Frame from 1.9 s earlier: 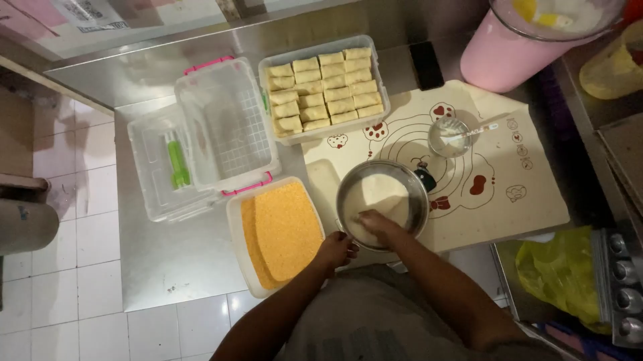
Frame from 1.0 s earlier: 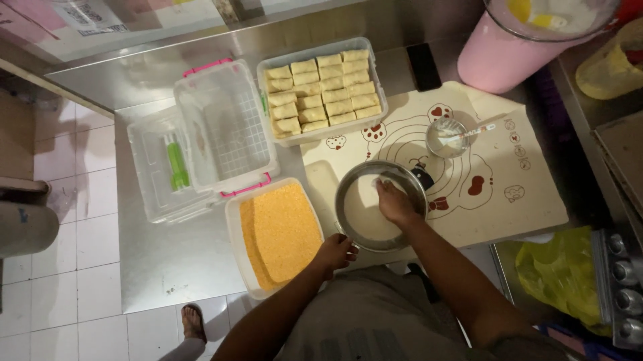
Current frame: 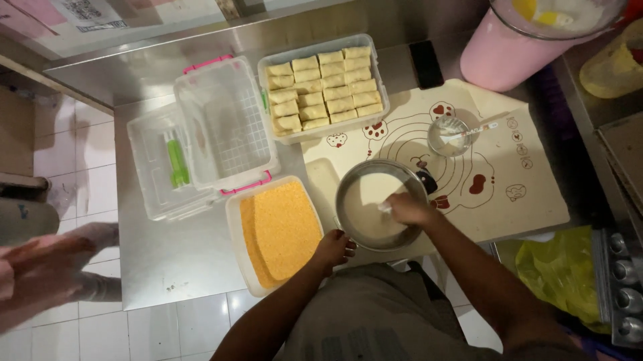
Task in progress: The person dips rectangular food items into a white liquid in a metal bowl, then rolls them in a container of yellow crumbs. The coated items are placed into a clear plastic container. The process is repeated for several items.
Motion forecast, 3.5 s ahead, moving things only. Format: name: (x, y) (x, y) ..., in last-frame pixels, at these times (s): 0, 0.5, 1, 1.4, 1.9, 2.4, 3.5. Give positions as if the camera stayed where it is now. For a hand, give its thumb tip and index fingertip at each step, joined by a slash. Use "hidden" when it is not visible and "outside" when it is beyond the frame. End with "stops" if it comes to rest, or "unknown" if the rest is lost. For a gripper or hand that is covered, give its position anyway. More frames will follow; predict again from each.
right hand: (390, 216)/(387, 212) (392, 191)/(393, 183) (388, 202)/(390, 179) (360, 203)/(359, 183) (396, 229)/(392, 219) (379, 211)/(371, 200) (384, 226)/(381, 218)

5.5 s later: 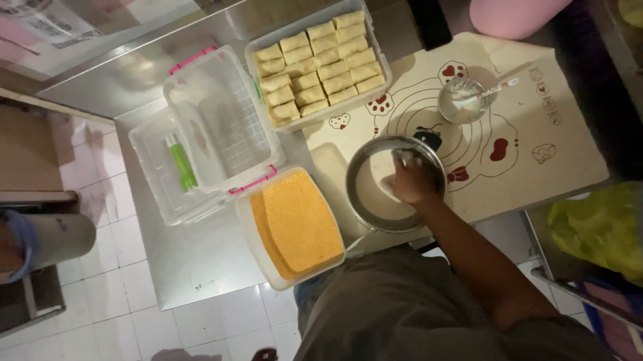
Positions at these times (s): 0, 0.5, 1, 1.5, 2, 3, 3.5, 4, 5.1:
pale rectangular pastry roll: (275, 83) (275, 83) (275, 83) (275, 83) (275, 83) (275, 83) (275, 83) (270, 81) (303, 72)
right hand: (384, 184)/(395, 153) (370, 204)/(366, 206) (407, 153)/(382, 163) (471, 155)/(424, 120) (392, 186)/(388, 178) (404, 185)/(412, 189) (399, 193)/(400, 177) (271, 87)/(265, 69) (299, 70)/(298, 63)

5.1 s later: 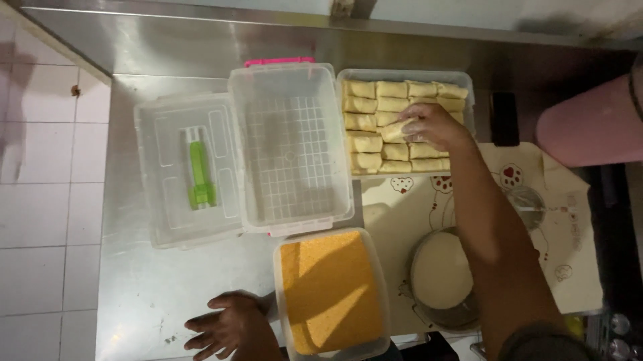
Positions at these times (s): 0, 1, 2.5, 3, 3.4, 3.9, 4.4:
pale rectangular pastry roll: (398, 129) (449, 261) stops
pale rectangular pastry roll: (366, 143) (366, 143) (413, 137) (438, 292) stops
right hand: (401, 128)/(398, 119) (479, 259)/(475, 234) (418, 169)/(410, 154) (443, 291)/(439, 273) (455, 230)/(449, 207) (361, 173)/(356, 147) (366, 181)/(360, 162)

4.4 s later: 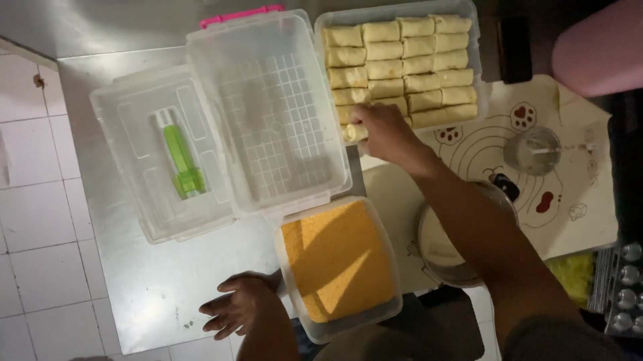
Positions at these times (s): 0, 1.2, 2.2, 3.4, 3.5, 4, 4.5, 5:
pale rectangular pastry roll: (357, 131) (461, 226) (429, 227) (475, 234) (469, 239) stops
left hand: (219, 290)/(204, 310) (211, 285)/(190, 302) (205, 312)/(188, 326) (207, 306)/(188, 315) (218, 302)/(201, 310) (217, 295)/(201, 302) (213, 293)/(194, 299) (215, 286)/(199, 290)
right hand: (363, 144)/(354, 124) (451, 231)/(456, 225) (429, 220)/(438, 222) (464, 226)/(471, 225) (465, 227)/(472, 226) (459, 234)/(462, 231) (457, 239)/(458, 235) (454, 240)/(452, 234)

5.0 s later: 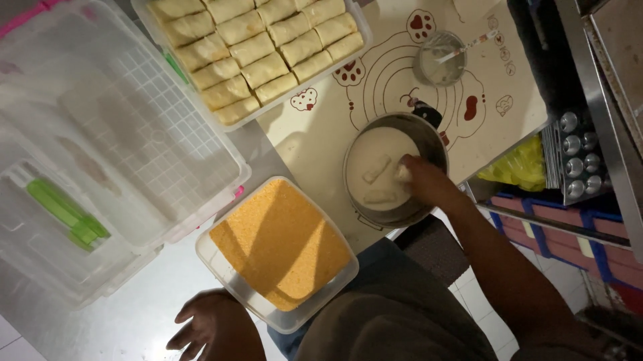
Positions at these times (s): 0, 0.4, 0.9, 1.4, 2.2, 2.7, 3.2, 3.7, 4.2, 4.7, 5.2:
pale rectangular pastry roll: (380, 197) (380, 197) (380, 197) (380, 197) (380, 197) (374, 196) (369, 196) (383, 185) (401, 178) (403, 177) (438, 180)
pale rectangular pastry roll: (402, 172) (401, 171) (402, 171) (281, 236) (275, 225) stops
right hand: (389, 183)/(385, 178) (388, 183)/(383, 177) (397, 185)/(389, 179) (280, 233)/(270, 226) (391, 210)/(380, 200) (376, 195)/(366, 183) (378, 197)/(369, 185) (388, 184)/(378, 168) (392, 180)/(382, 160) (395, 180)/(386, 157) (430, 183)/(420, 154)

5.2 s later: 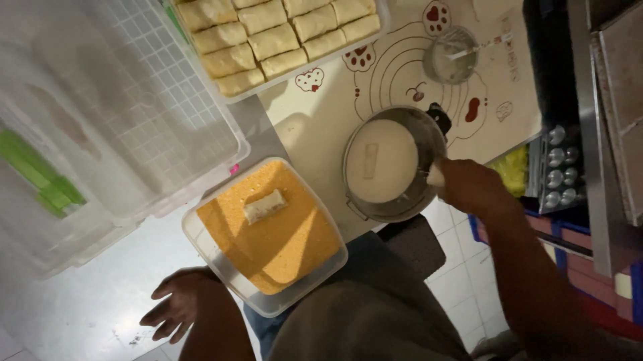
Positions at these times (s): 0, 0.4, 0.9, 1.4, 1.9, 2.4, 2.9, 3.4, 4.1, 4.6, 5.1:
pale rectangular pastry roll: (370, 160) (370, 160) (370, 160) (370, 160) (370, 160) (370, 160) (370, 160) (370, 160) (358, 169) (366, 169) (396, 172)
pale rectangular pastry roll: (435, 175) (604, 205) (415, 181) (407, 185) (399, 178) (403, 176) (295, 269) (279, 274) stops
right hand: (427, 177)/(420, 147) (528, 228)/(516, 176) (417, 189)/(418, 159) (403, 186)/(405, 155) (399, 180)/(401, 150) (404, 192)/(403, 158) (293, 281)/(284, 253) (334, 240)/(329, 234) (354, 157)/(365, 142) (365, 152)/(373, 138) (399, 154)/(406, 136)

